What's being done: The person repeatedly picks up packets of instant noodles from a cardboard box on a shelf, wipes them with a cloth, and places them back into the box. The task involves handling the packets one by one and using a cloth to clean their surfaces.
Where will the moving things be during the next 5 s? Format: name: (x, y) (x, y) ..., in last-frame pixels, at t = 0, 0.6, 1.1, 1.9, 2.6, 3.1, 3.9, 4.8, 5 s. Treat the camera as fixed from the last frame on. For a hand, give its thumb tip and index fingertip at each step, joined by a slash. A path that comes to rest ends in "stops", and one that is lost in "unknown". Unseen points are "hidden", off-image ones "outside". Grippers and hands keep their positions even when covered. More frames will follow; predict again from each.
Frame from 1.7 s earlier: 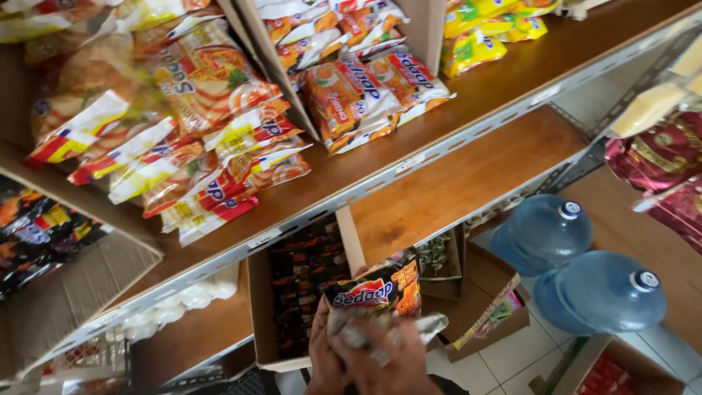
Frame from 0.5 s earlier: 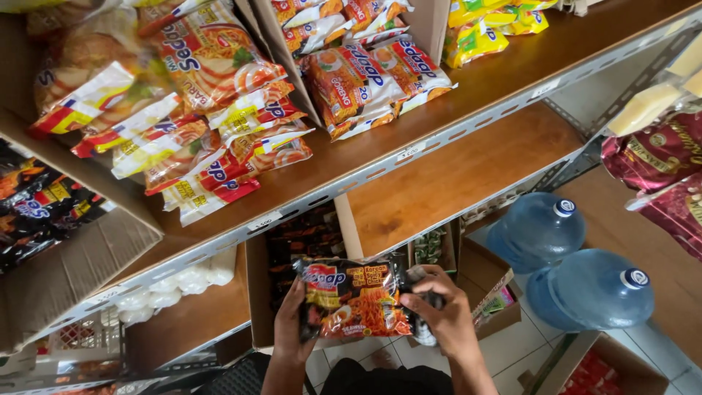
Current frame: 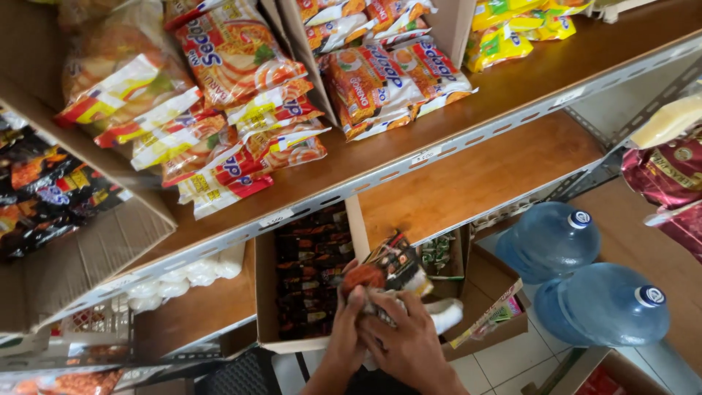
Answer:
checkered cloth: (411, 311) (407, 289) (391, 276) (395, 288) (429, 280) (447, 275) (427, 276) (427, 313) (407, 286)
black instant noodle packet: (386, 276) (409, 285) (382, 275) (392, 275) (373, 291) (387, 291) (381, 274) (402, 284) (391, 288)
left hand: (364, 292)/(359, 267) (376, 313)/(383, 293) (380, 315)/(371, 297) (360, 302)/(389, 294) (331, 293)/(356, 263) (349, 293)/(380, 267) (328, 278)/(356, 250) (366, 294)/(378, 255) (352, 292)/(376, 266)
right hand: (375, 324)/(374, 310) (399, 303)/(401, 283) (383, 293)/(378, 278) (374, 299)/(375, 286) (416, 289)/(417, 271) (430, 282)/(431, 270) (414, 290)/(418, 285) (388, 330)/(389, 321) (394, 314)/(395, 304)

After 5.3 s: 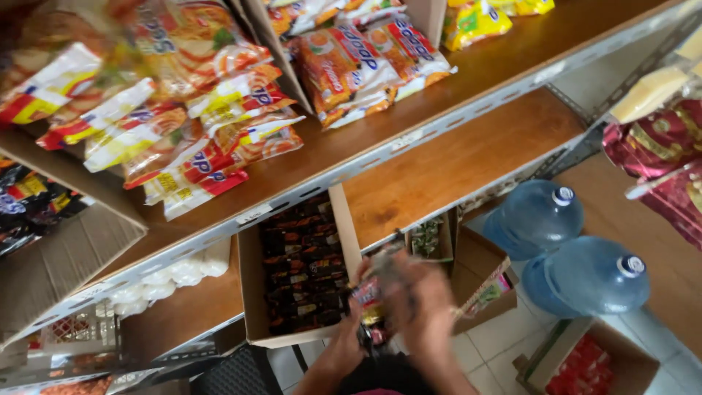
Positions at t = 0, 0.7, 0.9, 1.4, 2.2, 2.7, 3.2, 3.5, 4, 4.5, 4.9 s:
checkered cloth: (392, 274) (367, 310) (404, 270) (420, 259) (313, 324) (317, 280) (104, 332) outside outside outside outside
black instant noodle packet: (375, 296) (344, 276) (341, 300) (368, 309) (252, 315) (205, 302) outside outside outside outside outside
left hand: (357, 309)/(376, 306) (293, 297)/(316, 267) (290, 305)/(313, 273) (321, 321)/(361, 309) (217, 352)/(236, 305) (168, 379)/(169, 325) (3, 267)/outside outside outside outside outside
right hand: (403, 278)/(406, 256) (346, 325)/(330, 304) (389, 284)/(379, 265) (401, 272)/(398, 256) (311, 314)/(314, 291) (310, 315)/(306, 286) (106, 333)/(70, 282) outside outside outside outside

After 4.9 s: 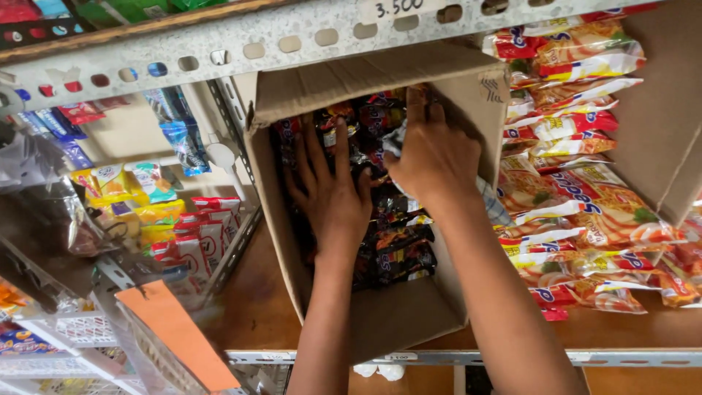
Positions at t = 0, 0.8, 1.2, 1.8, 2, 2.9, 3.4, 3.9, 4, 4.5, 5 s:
checkered cloth: (399, 148) (449, 283) outside outside outside outside outside outside outside outside outside
left hand: (367, 171)/(340, 121) (365, 180)/(345, 139) outside outside outside outside outside outside outside outside outside
right hand: (388, 158)/(417, 85) (432, 289)/(446, 231) outside outside outside outside outside outside outside outside outside

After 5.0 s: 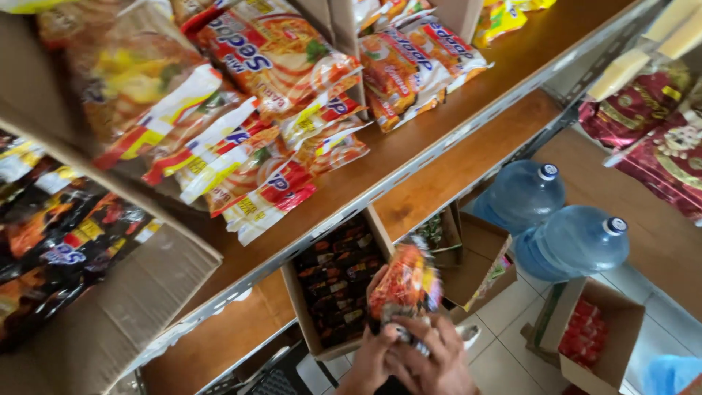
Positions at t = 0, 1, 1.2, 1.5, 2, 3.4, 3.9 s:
checkered cloth: (415, 332) (378, 326) (416, 290) (391, 311) (402, 320) (453, 298) (455, 320)
black instant noodle packet: (404, 287) (396, 291) (383, 294) (368, 282) (377, 285) (387, 322) (408, 303)
left hand: (372, 325)/(383, 276) (385, 344)/(379, 315) (391, 341)/(362, 298) (334, 300)/(361, 279) (334, 301)/(360, 279) (335, 310)/(369, 305) (351, 297)/(346, 288)
right hand: (400, 352)/(401, 336) (374, 337)/(366, 319) (404, 308)/(402, 296) (394, 317)/(397, 299) (398, 326)/(403, 307) (443, 286)/(455, 272) (433, 315)/(438, 312)

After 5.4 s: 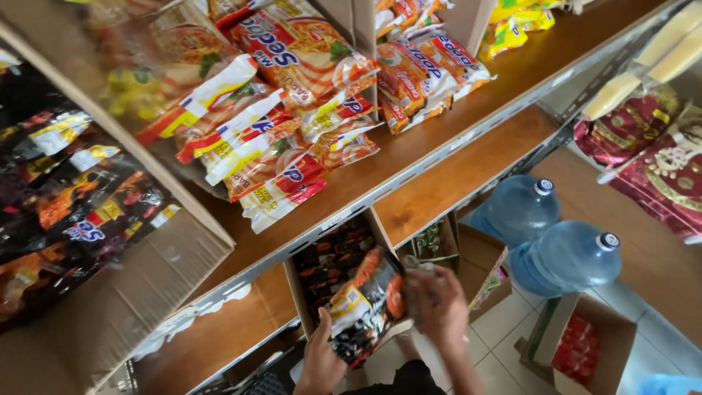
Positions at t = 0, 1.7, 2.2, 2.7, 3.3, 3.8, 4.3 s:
checkered cloth: (422, 280) (387, 288) (323, 325) (310, 329) (369, 305) (454, 300) (480, 301)
black instant noodle packet: (364, 307) (318, 321) (158, 330) (127, 314) (124, 318) (143, 327) (143, 327)
left hand: (316, 310)/(352, 305) (299, 367)/(302, 340) (223, 331)/(164, 332) (215, 310)/(180, 298) (200, 310)/(164, 298) (373, 295)/(376, 284) (367, 291)/(367, 289)
right hand: (411, 288)/(414, 276) (375, 291)/(372, 279) (319, 336)/(316, 324) (302, 339)/(295, 328) (364, 305)/(359, 297) (457, 273)/(454, 257) (480, 273)/(473, 261)

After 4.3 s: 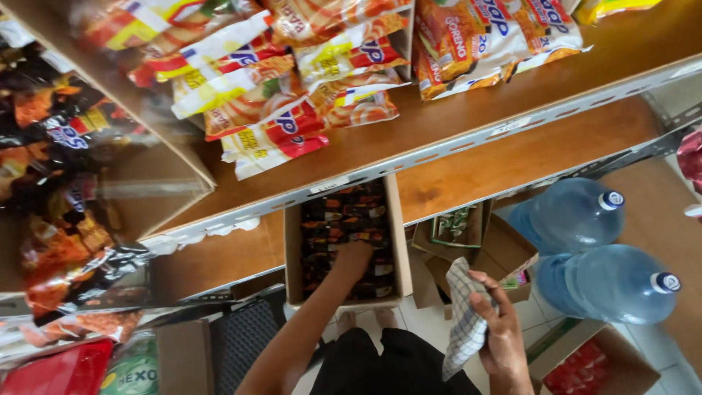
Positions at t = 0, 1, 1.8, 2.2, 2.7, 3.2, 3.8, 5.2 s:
checkered cloth: (465, 318) (447, 268) (451, 326) (418, 318) (478, 329) (458, 326) (495, 291) (480, 286)
black instant noodle packet: hidden (418, 274) (436, 277) (405, 268) (417, 281) (428, 255) (429, 296) (415, 265)
left hand: (359, 263)/(360, 261) (406, 284)/(401, 291) (390, 301)/(391, 295) (363, 285)/(368, 293) (361, 268)/(368, 266) (383, 277)/(405, 271) (420, 298)/(436, 282) (371, 258)/(401, 246)
right hand: (475, 291)/(474, 273) (448, 274)/(454, 259) (456, 328)/(465, 310) (418, 322)/(426, 309) (475, 289)/(472, 284) (427, 323)/(434, 311) (480, 303)/(480, 291) (457, 295)/(464, 286)

